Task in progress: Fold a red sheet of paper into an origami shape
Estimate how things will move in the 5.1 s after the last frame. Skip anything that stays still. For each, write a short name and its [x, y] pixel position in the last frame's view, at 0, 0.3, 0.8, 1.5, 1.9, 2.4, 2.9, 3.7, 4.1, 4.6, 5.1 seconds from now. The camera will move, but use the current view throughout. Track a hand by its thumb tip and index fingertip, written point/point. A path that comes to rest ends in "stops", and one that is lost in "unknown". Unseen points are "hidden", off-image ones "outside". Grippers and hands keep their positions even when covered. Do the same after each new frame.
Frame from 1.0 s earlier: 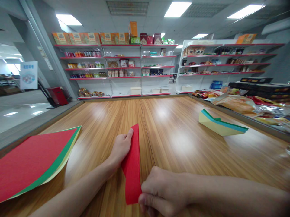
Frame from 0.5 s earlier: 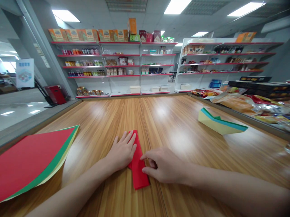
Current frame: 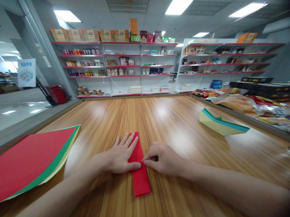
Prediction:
left hand: [141, 166]/[138, 137] [141, 183]/[140, 139] [139, 185]/[139, 140] [139, 185]/[140, 139] [140, 185]/[139, 139] [143, 167]/[140, 139] [144, 176]/[140, 139] [144, 184]/[140, 139] [143, 184]/[140, 139] unknown
right hand: [146, 162]/[144, 164] [147, 163]/[152, 166] [150, 169]/[154, 173] [147, 163]/[151, 168] [149, 168]/[154, 172] [152, 173]/[153, 179] [152, 179]/[158, 183] [152, 176]/[160, 176] [153, 179]/[159, 180] [151, 176]/[160, 177] [153, 176]/[160, 177]

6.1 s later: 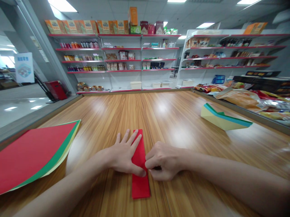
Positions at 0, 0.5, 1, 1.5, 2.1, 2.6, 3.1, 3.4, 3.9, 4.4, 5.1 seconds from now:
folded red paper: [139, 159] [140, 159] [140, 159] [132, 139] [135, 142] [139, 145] [143, 148] stops
left hand: [144, 175]/[142, 134] [145, 175]/[142, 133] [146, 175]/[142, 133] [139, 142]/[133, 130] [146, 157]/[140, 133] [149, 165]/[145, 137] [152, 169]/[150, 139] [150, 165]/[148, 139] stops
right hand: [154, 171]/[158, 174] [155, 176]/[162, 178] [159, 186]/[165, 186] [154, 157]/[158, 161] [149, 158]/[150, 161] [153, 166]/[154, 168] [152, 155]/[156, 158] [154, 169]/[156, 171] [153, 160]/[156, 162] [152, 161]/[157, 163] [153, 163]/[157, 165]

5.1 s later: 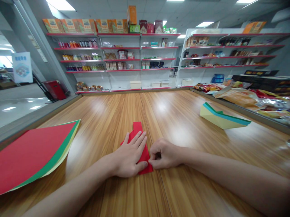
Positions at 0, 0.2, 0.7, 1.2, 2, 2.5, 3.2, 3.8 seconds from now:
right hand: [152, 162]/[156, 164] [151, 153]/[154, 155] [153, 154]/[156, 157] [159, 181]/[160, 179] [155, 168]/[157, 171] [152, 152]/[155, 155] [158, 177]/[159, 179] [157, 173]/[159, 175]

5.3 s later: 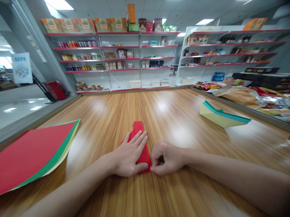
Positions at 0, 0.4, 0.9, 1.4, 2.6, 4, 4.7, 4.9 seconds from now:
folded red paper: [142, 147] [142, 147] [142, 147] [142, 147] [142, 147] [142, 156] stops
left hand: [150, 168]/[148, 137] [150, 168]/[148, 137] [150, 168]/[149, 138] [150, 168]/[149, 138] [150, 168]/[148, 138] [149, 188]/[151, 144] [155, 176]/[150, 142] [155, 177]/[151, 142]
right hand: [154, 169]/[157, 171] [155, 171]/[158, 174] [151, 153]/[155, 157] [153, 164]/[156, 167] [153, 163]/[156, 165] [153, 157]/[156, 160] [153, 151]/[155, 153] [153, 148]/[156, 150]

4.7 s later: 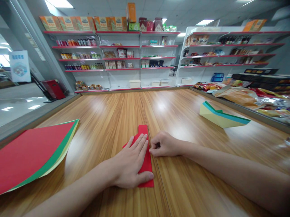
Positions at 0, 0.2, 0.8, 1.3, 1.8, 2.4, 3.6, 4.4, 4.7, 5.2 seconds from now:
folded red paper: [143, 156] [143, 156] [144, 156] [143, 156] [144, 161] [144, 163] [145, 161] [142, 163] [142, 163] [140, 166]
left hand: [155, 178]/[151, 142] [156, 178]/[151, 142] [156, 179]/[152, 143] [157, 183]/[149, 140] [157, 200]/[152, 144] [158, 200]/[151, 144] [154, 164]/[151, 142] [154, 168]/[152, 141] [154, 170]/[151, 141] [150, 178]/[153, 144]
right hand: [153, 151]/[156, 154] [154, 148]/[156, 151] [153, 148]/[156, 151] [152, 158]/[156, 160] [153, 159]/[157, 161] [153, 153]/[157, 155] [154, 154]/[157, 156] [154, 156]/[156, 160] [152, 148]/[157, 151] [152, 154]/[154, 157]

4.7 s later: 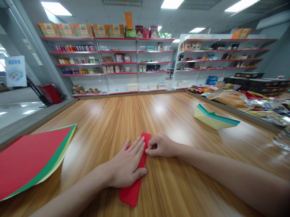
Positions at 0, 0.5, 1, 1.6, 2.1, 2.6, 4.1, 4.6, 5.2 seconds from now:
left hand: [150, 171]/[147, 144] [145, 179]/[149, 147] [145, 178]/[149, 144] [145, 179]/[148, 145] [146, 180]/[152, 148] [140, 185]/[150, 145] [143, 185]/[151, 145] [147, 171]/[153, 149] [147, 172]/[153, 147]
right hand: [148, 150]/[153, 153] [148, 156]/[150, 159] [150, 142]/[156, 144] [150, 147]/[154, 149] [154, 133]/[157, 136] [148, 159]/[149, 161] [153, 136]/[155, 138] [148, 158]/[151, 161] [152, 157]/[155, 160]

